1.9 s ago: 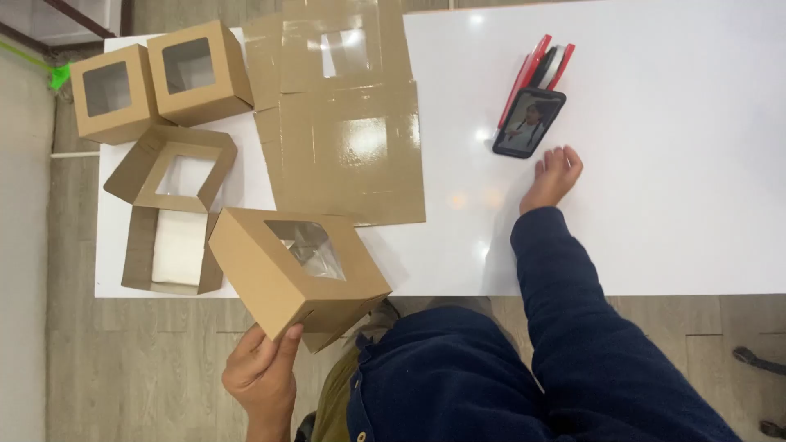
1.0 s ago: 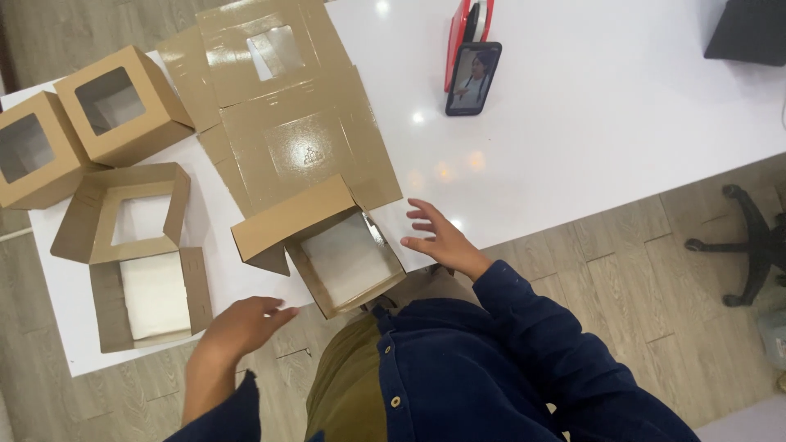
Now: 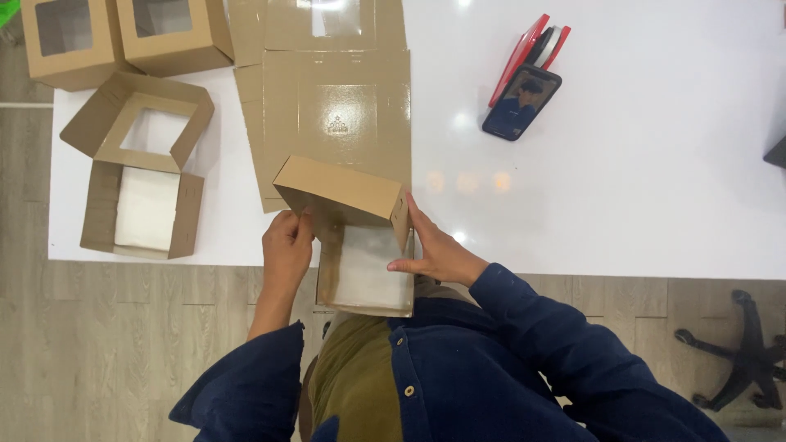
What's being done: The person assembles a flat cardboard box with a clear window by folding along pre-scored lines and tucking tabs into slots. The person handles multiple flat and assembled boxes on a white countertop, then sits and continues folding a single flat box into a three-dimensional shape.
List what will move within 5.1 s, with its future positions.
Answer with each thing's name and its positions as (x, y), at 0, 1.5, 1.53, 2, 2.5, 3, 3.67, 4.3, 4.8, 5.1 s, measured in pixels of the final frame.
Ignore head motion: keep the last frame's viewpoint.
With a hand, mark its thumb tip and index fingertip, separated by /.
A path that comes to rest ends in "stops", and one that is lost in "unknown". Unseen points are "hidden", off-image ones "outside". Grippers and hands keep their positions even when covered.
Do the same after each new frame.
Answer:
brown cardboard window box: (352, 239) (340, 214) (342, 213) (397, 201) (285, 170) (358, 228) (348, 256) (352, 239) (383, 229) (402, 228)
left hand: (303, 213)/(313, 232) (285, 196)/(291, 179) (285, 191)/(292, 176) (350, 185)/(356, 196) (298, 210)/(255, 190) (306, 290)/(306, 254) (282, 276)/(287, 226) (293, 275)/(293, 222) (346, 247)/(334, 231) (378, 251)/(357, 232)
right hand: (385, 264)/(405, 191) (377, 188)/(413, 186) (380, 186)/(414, 185) (450, 173)/(452, 164) (431, 215)/(433, 182) (346, 287)/(335, 278) (362, 295)/(381, 262) (364, 286)/(396, 246) (415, 240)/(436, 224) (435, 230)/(445, 220)

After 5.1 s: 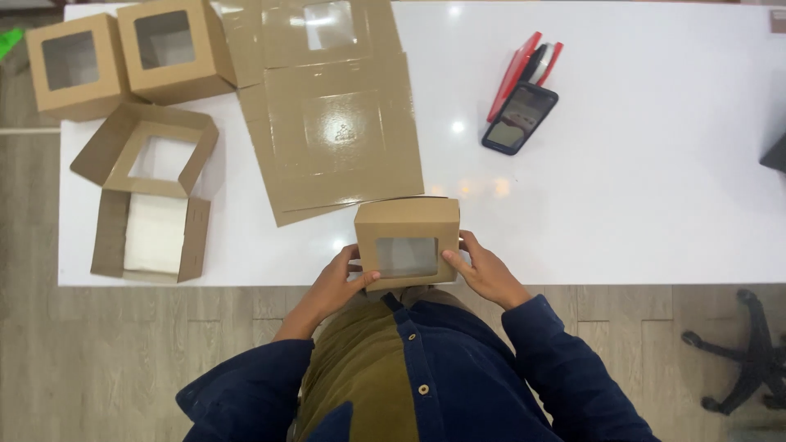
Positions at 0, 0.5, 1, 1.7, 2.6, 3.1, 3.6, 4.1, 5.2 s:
brown cardboard window box: (408, 243) (402, 249) (396, 257) (348, 260) (167, 43) (153, 38) stops
flat glossy cardboard box blank: (338, 92) (338, 92) (338, 92) (338, 92) (334, 106) (340, 136) (340, 141) (368, 150) (359, 189)
stack of flat cardboard box blanks: (253, 98) (253, 98) (253, 98) (253, 98) (253, 98) (253, 98) (270, 130) (280, 132) (287, 112)
left hand: (386, 269)/(364, 249) (401, 246)/(365, 232) (361, 228)/(349, 216) (304, 214)/(307, 206) (94, 13)/(94, 8) (75, 5)/outside (288, 240)/(276, 205) (291, 229)/(266, 205) (271, 248)/(258, 233)
right hand: (441, 247)/(450, 235) (445, 213)/(444, 200) (427, 227)/(432, 213) (369, 230)/(378, 226) (339, 236)/(340, 208) (369, 244)/(403, 242) (387, 247)/(399, 247) (428, 247)/(428, 237) (420, 285)/(415, 275)

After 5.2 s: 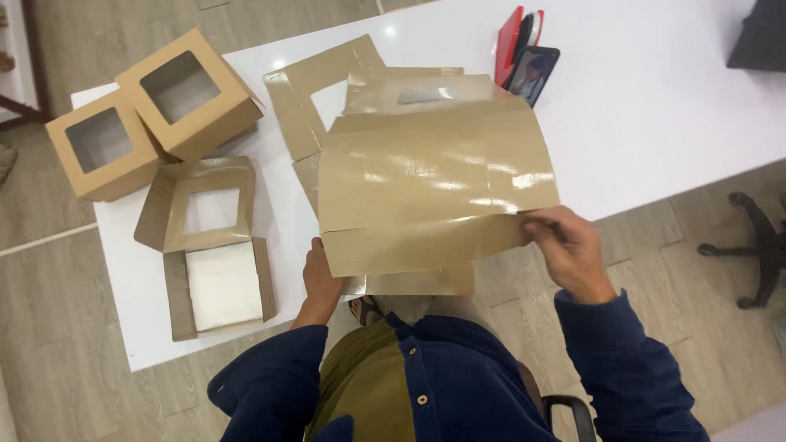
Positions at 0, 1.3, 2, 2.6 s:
flat glossy cardboard box blank: (432, 166) (406, 196) (405, 167) (400, 172)
stack of flat cardboard box blanks: (313, 135) (312, 150) (342, 147) (349, 130)
left hand: (351, 256)/(331, 248) (338, 252)/(326, 229) (374, 234)/(352, 224) (362, 240)/(337, 227)
right hand: (533, 222)/(525, 214) (473, 253)/(488, 242) (500, 200)/(492, 180) (487, 217)/(488, 215)

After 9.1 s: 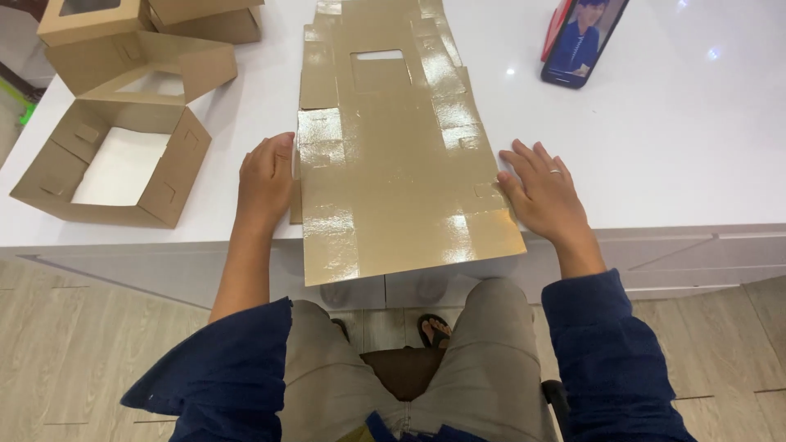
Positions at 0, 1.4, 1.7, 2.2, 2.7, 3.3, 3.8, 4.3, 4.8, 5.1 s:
flat glossy cardboard box blank: (395, 129) (395, 129) (395, 129) (395, 129) (395, 129) (395, 129) (392, 135) (396, 146) (412, 186) (415, 190)
left hand: (283, 138)/(293, 137) (569, 350)/(535, 290) (612, 423)/(601, 403) outside (534, 398)/(526, 402) (326, 285)/(320, 277) (338, 281)/(328, 271) (357, 294)/(362, 269) (363, 346)/(377, 320) (391, 352)/(380, 334)
right hand: (497, 172)/(503, 158) (514, 150)/(506, 151) (517, 153)/(507, 152) (575, 114)/(574, 99) outside (526, 288)/(521, 284) (506, 254)/(509, 269) (513, 288)/(526, 258) (493, 332)/(486, 317) (470, 336)/(484, 321)

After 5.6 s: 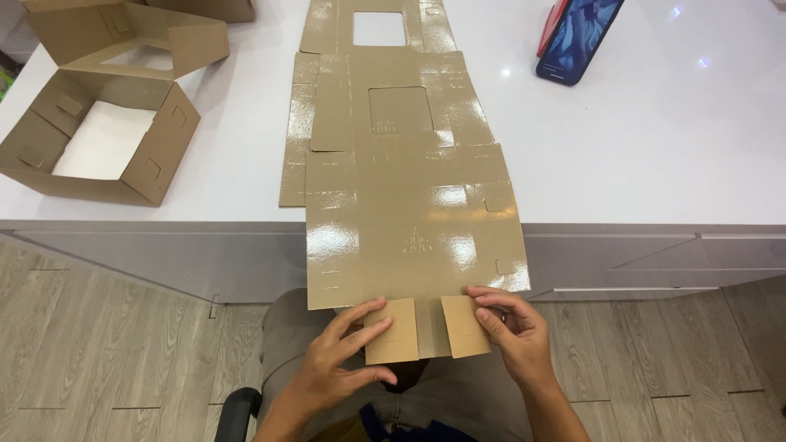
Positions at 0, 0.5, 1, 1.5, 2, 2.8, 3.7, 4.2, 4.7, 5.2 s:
left hand: (395, 377)/(389, 321) (381, 342)/(377, 303) (374, 317)/(375, 304) (373, 305)/(353, 275) (373, 304)/(355, 274) (355, 322)/(360, 295) (359, 312)/(364, 289) (362, 312)/(367, 289) stops
right hand: (481, 316)/(479, 307) (480, 321)/(468, 311) (479, 312)/(479, 307) (475, 296)/(493, 272) (473, 295)/(496, 272) (578, 80)/(604, 64) (572, 73)/(589, 53) (575, 70)/(589, 53) (579, 72)/(589, 53) (581, 74)/(588, 52)

